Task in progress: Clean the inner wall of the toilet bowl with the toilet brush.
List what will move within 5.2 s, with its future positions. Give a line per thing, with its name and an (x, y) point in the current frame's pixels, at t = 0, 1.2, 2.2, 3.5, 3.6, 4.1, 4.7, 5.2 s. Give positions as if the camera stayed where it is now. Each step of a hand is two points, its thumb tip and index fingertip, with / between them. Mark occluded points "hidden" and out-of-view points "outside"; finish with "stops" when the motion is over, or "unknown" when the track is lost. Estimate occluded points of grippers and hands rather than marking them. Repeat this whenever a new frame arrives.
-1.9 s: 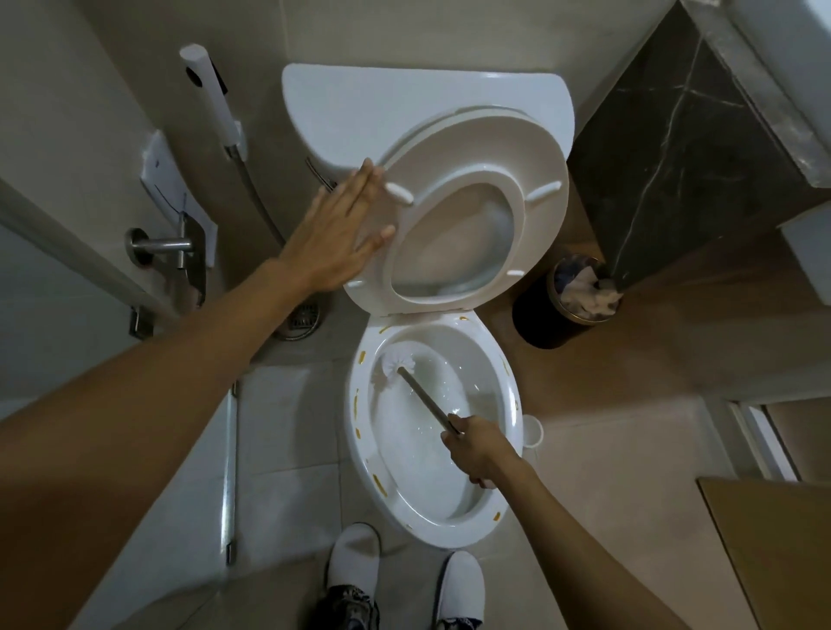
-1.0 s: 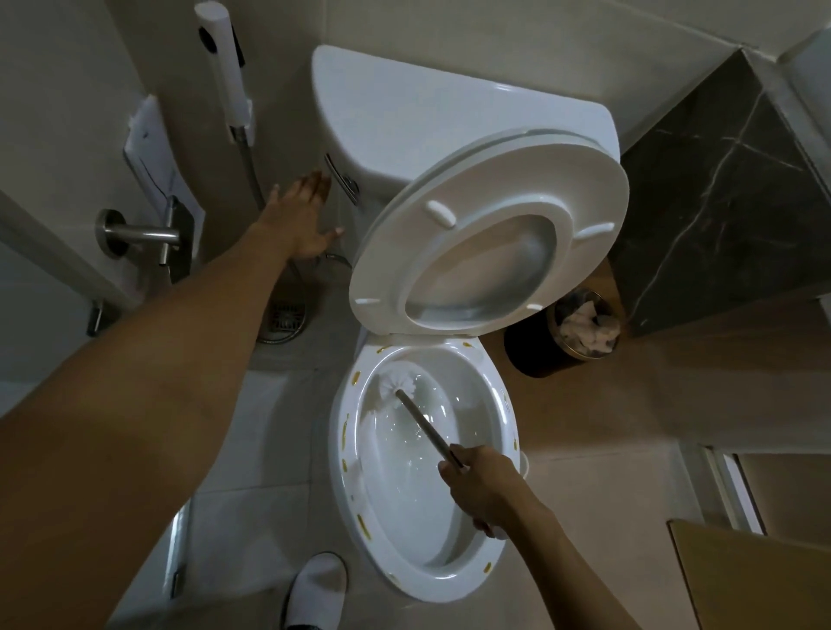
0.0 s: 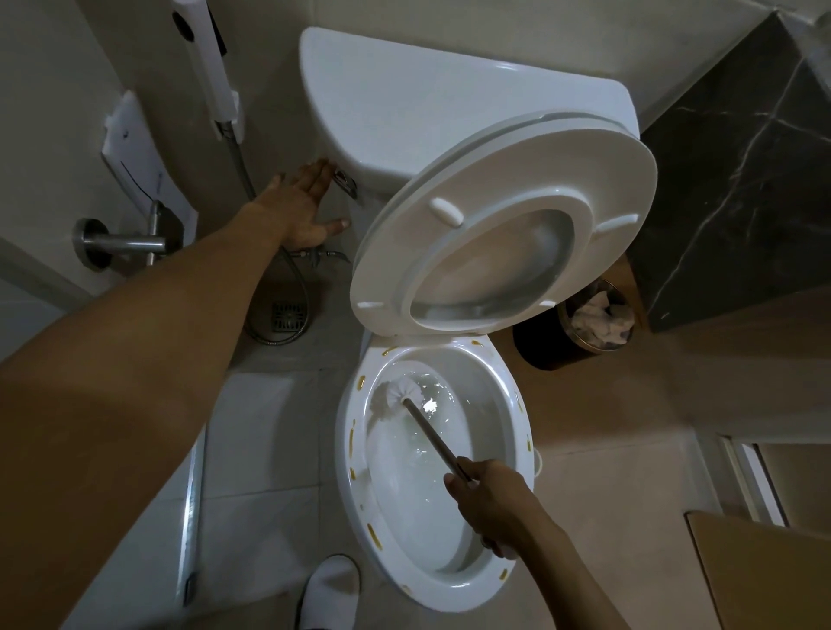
toilet brush with metal shaft: (448, 456) (439, 475) (437, 480) (437, 475) (438, 475) (446, 485) (520, 559) (621, 569)
left hand: (344, 222)/(328, 164) (346, 226)/(327, 166) (349, 225)/(327, 166) (349, 220)/(326, 165) (346, 217)/(326, 161) (310, 254)/(279, 197) (428, 222)/(394, 138) (663, 210)/(659, 129)
right hand: (452, 468)/(449, 465) (453, 481)/(452, 466) (451, 484)/(454, 468) (451, 484)/(453, 469) (452, 484)/(456, 469) (472, 497)/(465, 482) (542, 569)/(532, 526) (627, 579)/(607, 544)

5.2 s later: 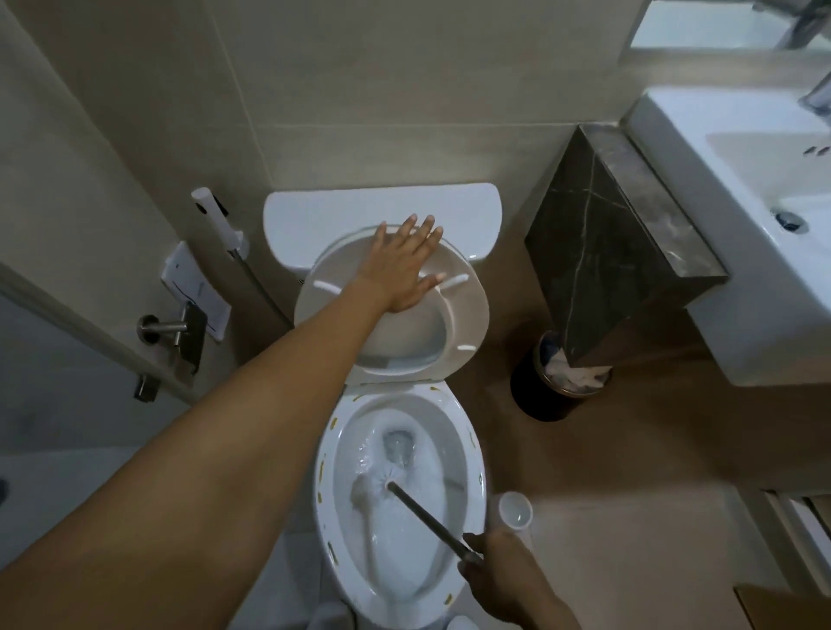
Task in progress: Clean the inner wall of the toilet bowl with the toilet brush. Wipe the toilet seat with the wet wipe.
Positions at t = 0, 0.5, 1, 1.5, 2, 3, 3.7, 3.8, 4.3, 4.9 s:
toilet brush with metal shaft: (441, 533) (463, 536) (529, 498) (548, 524) (537, 562) (528, 495) (522, 499) stops
left hand: (442, 271)/(436, 224) (470, 284)/(467, 240) (486, 300)/(488, 256) (490, 309)/(493, 265) (491, 309)/(495, 265) (493, 310)/(494, 264) (497, 289)/(489, 245) (494, 284)/(486, 239) (441, 303)/(417, 249) (136, 539)/(57, 481)
right hand: (461, 550)/(466, 530) (522, 565)/(518, 561) (605, 563)/(597, 535) (593, 559)/(593, 552) (572, 579)/(588, 584) (560, 488)/(579, 466) (559, 457)/(580, 430) (558, 438)/(578, 408) (532, 341)/(548, 296) (291, 433)/(308, 369)

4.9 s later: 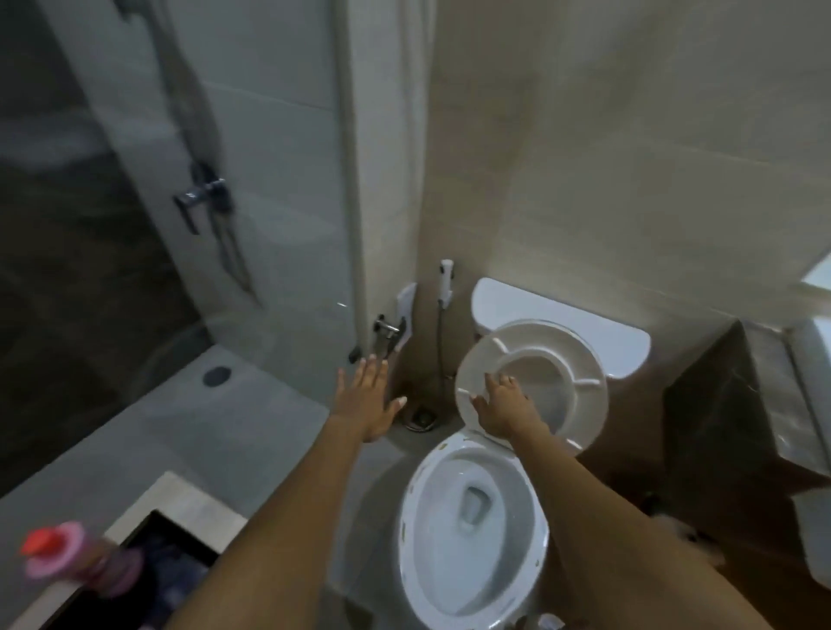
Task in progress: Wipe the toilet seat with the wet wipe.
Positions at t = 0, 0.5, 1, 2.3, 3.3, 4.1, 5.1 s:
left hand: (402, 393)/(383, 356) (128, 554)/(95, 511) outside outside outside outside outside
right hand: (473, 393)/(489, 372) (257, 482)/(279, 441) (74, 625)/(93, 567) outside outside outside outside

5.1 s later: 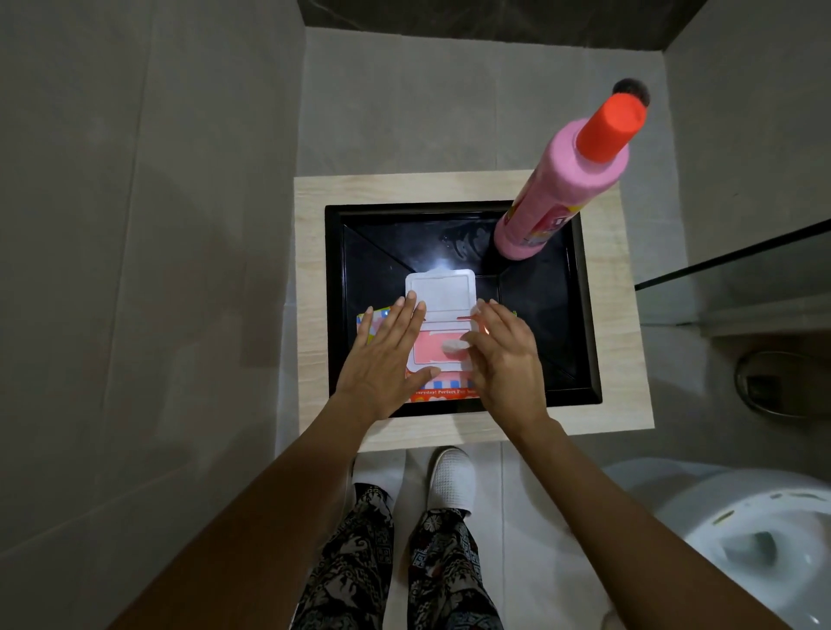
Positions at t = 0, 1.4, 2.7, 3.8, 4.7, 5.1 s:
colorful wet wipes pack with flip lid: (438, 352) (435, 348) (433, 347) (405, 316) stops
white wet wipe: (456, 346) (502, 327) (508, 332) (782, 614) (674, 611) (668, 613)
left hand: (439, 360)/(418, 296) (455, 392)/(439, 354) (463, 398)/(448, 339) (728, 556)/(749, 502) (672, 599)/(715, 585) (658, 607)/(700, 596)
right hand: (470, 361)/(469, 346) (499, 372)/(513, 335) (520, 377)/(525, 327) outside/(797, 627) outside (632, 624)/(666, 619)

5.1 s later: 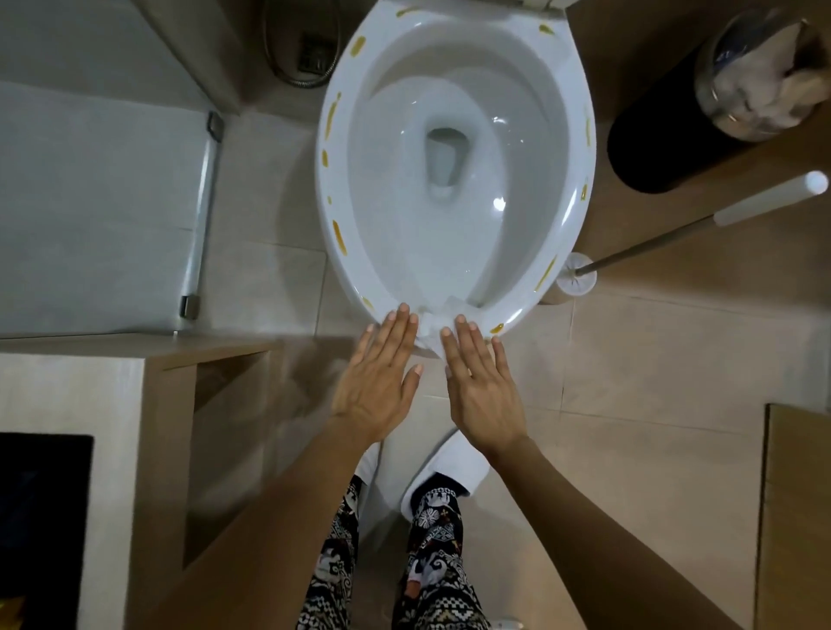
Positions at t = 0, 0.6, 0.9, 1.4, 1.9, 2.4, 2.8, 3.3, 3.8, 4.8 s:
white wet wipe: (447, 325) (490, 310) (475, 325) (502, 304) (472, 322) (544, 258) (522, 284) (527, 279) (559, 237) (573, 198)
left hand: (419, 358)/(408, 309) (425, 364)/(414, 312) (420, 363)/(413, 312) (422, 363)/(413, 312) (423, 363)/(414, 313) (498, 348)/(502, 300) stops
right hand: (451, 373)/(450, 331) (484, 353)/(491, 309) (455, 379)/(470, 327) (484, 352)/(496, 305) (473, 362)/(474, 317) (540, 286)/(542, 249) (523, 325)/(521, 287) (534, 315)/(529, 277) (557, 269)/(554, 234) (569, 226)/(569, 192)

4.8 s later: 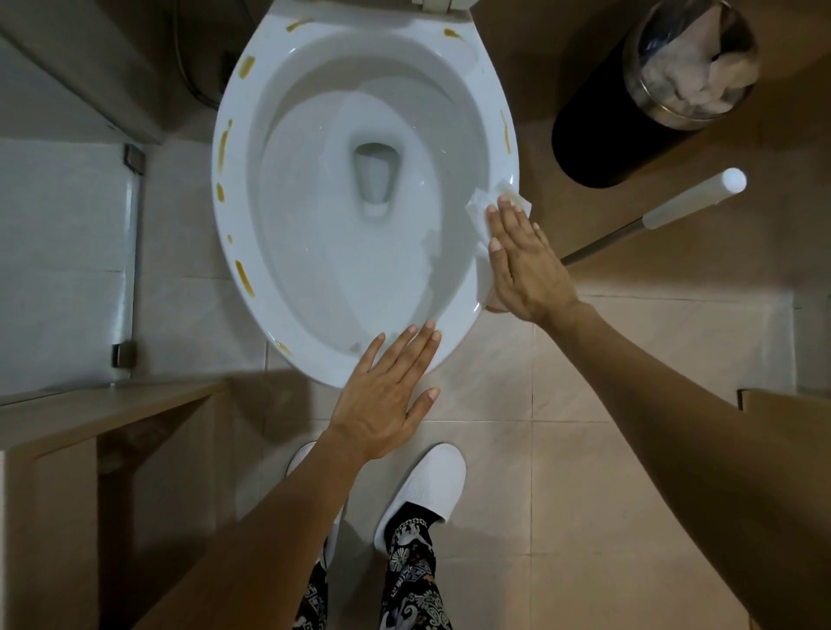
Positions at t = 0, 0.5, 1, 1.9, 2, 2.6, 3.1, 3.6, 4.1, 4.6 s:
white wet wipe: (497, 210) (497, 214) (499, 187) (491, 211) (495, 188) (497, 136) (496, 125) (495, 212) (497, 168) (495, 110)
left hand: (432, 384)/(431, 331) (431, 382)/(431, 329) (476, 329)/(478, 282) (472, 318)/(478, 274) stops
right hand: (495, 241)/(494, 204) (492, 247)/(493, 210) (499, 217)/(496, 181) (507, 244)/(489, 208) (510, 219)/(492, 184) (504, 170)/(497, 131) (499, 159)/(494, 120) (508, 246)/(493, 207) (511, 197)/(497, 161) (499, 144)/(492, 104)

